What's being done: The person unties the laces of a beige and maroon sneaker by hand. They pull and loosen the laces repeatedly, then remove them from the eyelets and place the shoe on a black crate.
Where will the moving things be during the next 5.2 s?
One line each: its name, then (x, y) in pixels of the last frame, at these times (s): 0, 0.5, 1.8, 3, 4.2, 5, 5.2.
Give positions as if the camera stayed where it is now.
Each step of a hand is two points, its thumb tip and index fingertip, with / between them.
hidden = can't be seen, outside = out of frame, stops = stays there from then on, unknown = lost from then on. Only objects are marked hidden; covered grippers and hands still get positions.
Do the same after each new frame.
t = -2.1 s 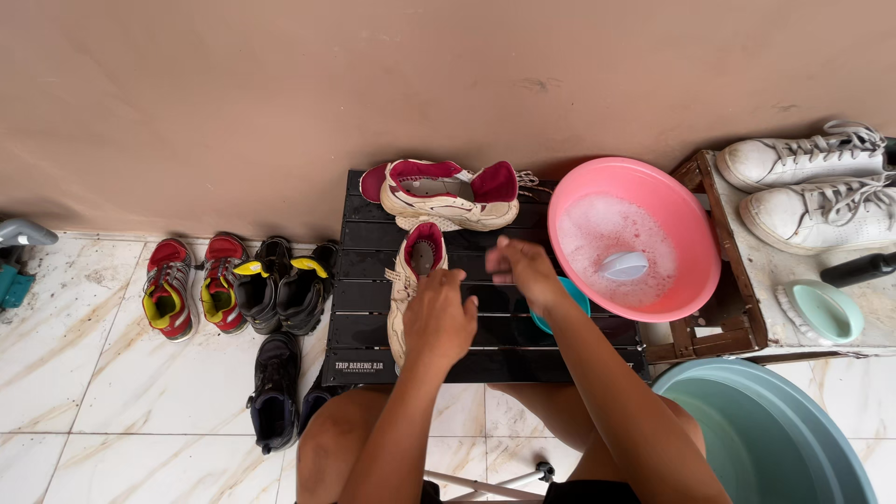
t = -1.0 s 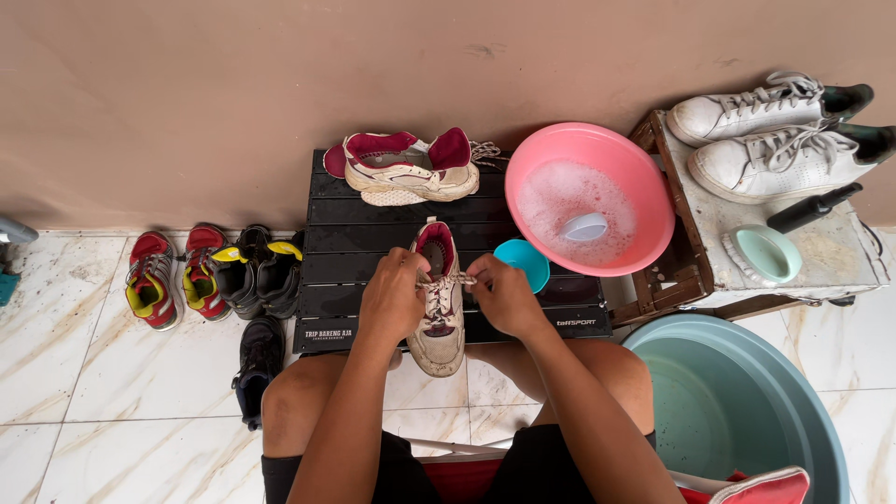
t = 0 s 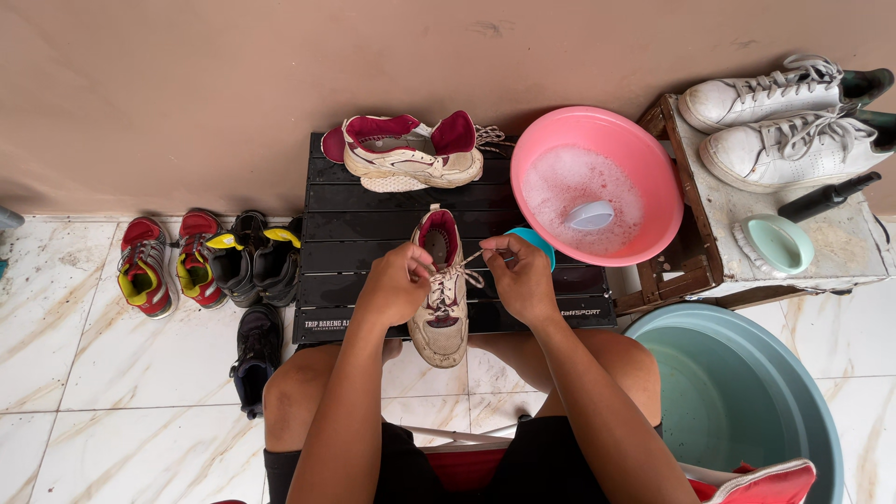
left hand: (424, 284)/(431, 265) (414, 277)/(420, 268) (427, 283)/(431, 269) (440, 277)/(441, 271) stops
right hand: (491, 255)/(484, 248) (502, 251)/(495, 245) (455, 277)/(454, 265) (451, 282)/(452, 269) (451, 283)/(455, 280) (455, 275)/(453, 271) (465, 271)/(464, 266)

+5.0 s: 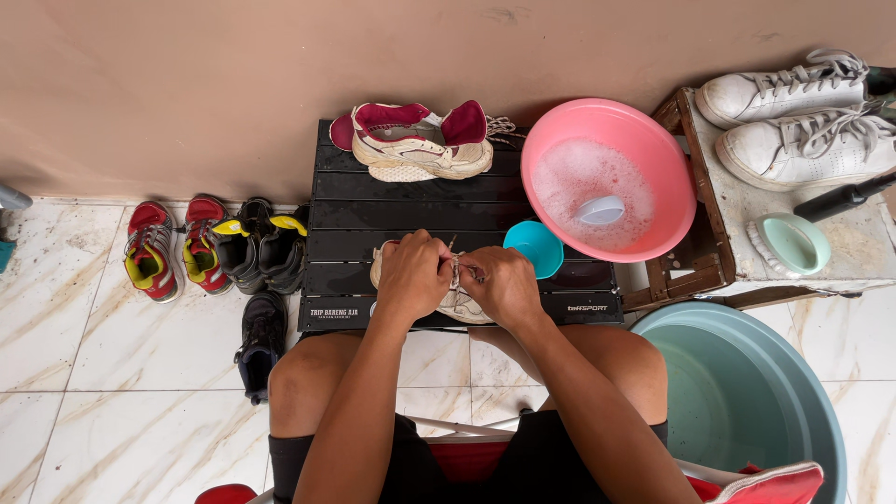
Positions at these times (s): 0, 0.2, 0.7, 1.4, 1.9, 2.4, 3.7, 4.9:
beige and maroon sneaker: (451, 294) (453, 290) (452, 290) (451, 286) (448, 287) (450, 288) (443, 276) (441, 273)
speckled beige shoelace: (455, 272) (458, 270) (466, 267) (470, 265) (459, 266) (464, 271) (450, 269) (443, 255)
left hand: (447, 264)/(445, 265) (445, 262)/(442, 264) (448, 261)/(444, 262) (452, 268)/(454, 260) (419, 237)/(420, 236) (434, 272)/(428, 270) (434, 279)/(430, 278) (361, 230)/(358, 206)
right hand: (462, 267)/(460, 263) (472, 264)/(471, 259) (484, 251)/(479, 243) (487, 248)/(488, 226) (500, 263)/(492, 242) (495, 272)/(496, 262) (476, 264)/(477, 260) (530, 237)/(531, 214)

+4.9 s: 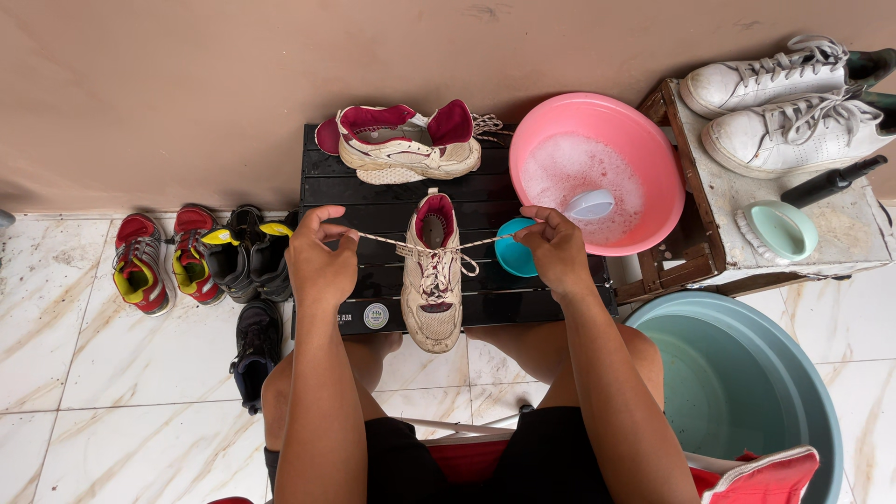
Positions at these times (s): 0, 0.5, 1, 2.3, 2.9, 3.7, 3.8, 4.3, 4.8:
speckled beige shoelace: (434, 256) (435, 255) (439, 263) (435, 261) (439, 264) (433, 257) (434, 257) (434, 259) (449, 268)
left hand: (349, 235)/(345, 211) (323, 232)/(315, 211) (424, 270)/(427, 262) (387, 255)/(387, 239) (423, 272)/(423, 268) (353, 253)/(357, 251) (354, 255)/(356, 254) (390, 268)/(389, 265) (441, 258)/(432, 232)
right hand: (520, 235)/(520, 212) (542, 231)/(547, 209) (472, 261)/(463, 245) (495, 248)/(492, 225) (460, 257)/(458, 256) (525, 230)/(524, 229) (523, 230)/(523, 231) (529, 241)/(527, 235) (462, 269)/(449, 250)

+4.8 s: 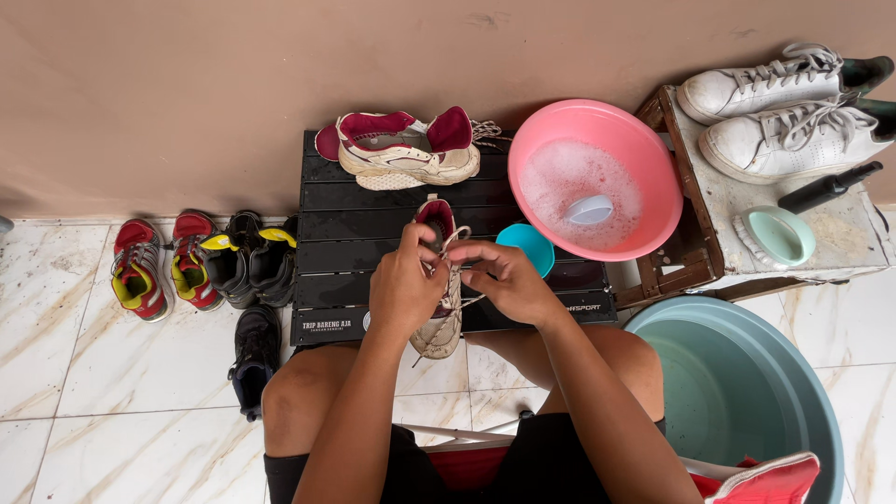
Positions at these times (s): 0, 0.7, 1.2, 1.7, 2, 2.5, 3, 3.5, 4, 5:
speckled beige shoelace: (449, 274) (435, 263) (437, 272) (438, 271) (441, 269) (440, 264) (439, 263) (442, 260) (438, 261) (442, 280)
left hand: (441, 264)/(432, 238) (307, 214)/(316, 207) (415, 258)/(429, 247) (429, 269)/(436, 264) (432, 271)/(434, 266) (429, 260)/(427, 256) (424, 262)/(421, 259) (424, 252)/(424, 249) (398, 222)/(394, 221) (436, 263)/(436, 251)
right hand: (462, 274)/(449, 256) (532, 232)/(534, 215) (506, 262)/(500, 248) (446, 270)/(442, 257) (446, 269)/(446, 261) (447, 267)/(443, 262) (453, 260)/(453, 258) (484, 242)/(481, 242) (504, 230)/(506, 231) (447, 275)/(441, 247)

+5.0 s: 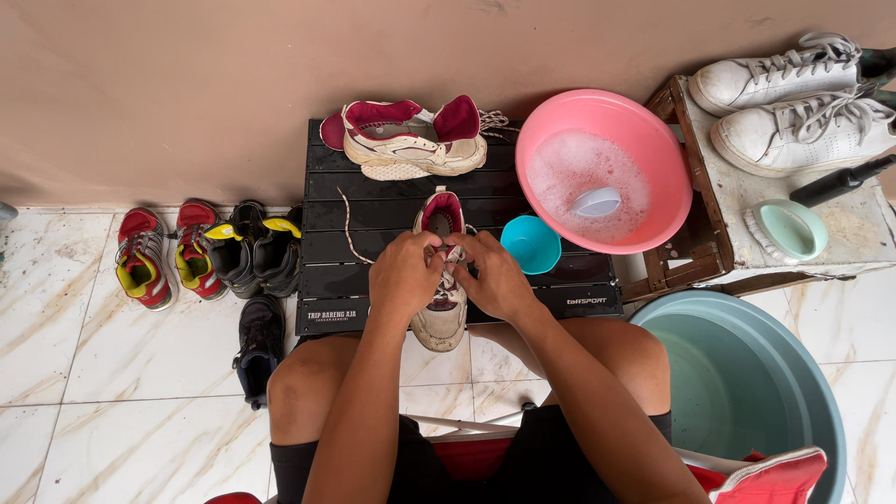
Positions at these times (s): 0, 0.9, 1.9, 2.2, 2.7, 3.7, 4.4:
left hand: (440, 254)/(440, 243) (439, 272)/(418, 221) (440, 268)/(433, 227) (441, 269)/(435, 233) (446, 272)/(441, 262) (448, 276)/(442, 267) (441, 273)/(444, 278)
right hand: (452, 267)/(445, 238) (456, 261)/(464, 228) (463, 271)/(457, 226) (463, 269)/(456, 229) (460, 260)/(464, 224) (463, 263)/(460, 255) (451, 268)/(444, 262)

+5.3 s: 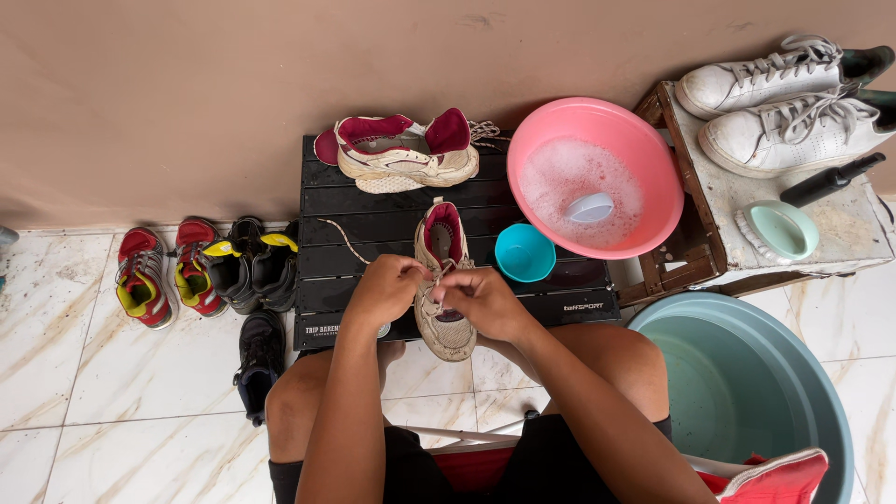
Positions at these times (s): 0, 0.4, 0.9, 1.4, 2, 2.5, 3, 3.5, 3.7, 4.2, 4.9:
left hand: (420, 276)/(430, 282) (437, 295)/(442, 295) (434, 304)/(437, 306) (437, 283)/(438, 289) (423, 294)/(425, 296) (402, 251)/(398, 231) (437, 273)/(440, 263) (435, 274)/(440, 263) (437, 282)/(441, 264) (429, 288)/(442, 265) (427, 270)/(441, 256)
right hand: (434, 291)/(430, 294) (437, 300)/(428, 292) (442, 283)/(438, 291) (427, 313)/(428, 320) (456, 273)/(450, 270) (461, 268)/(452, 245) (474, 266)/(463, 250) (485, 249)/(481, 243) (452, 276)/(442, 256) (477, 257)/(470, 240) (452, 267)/(447, 263)

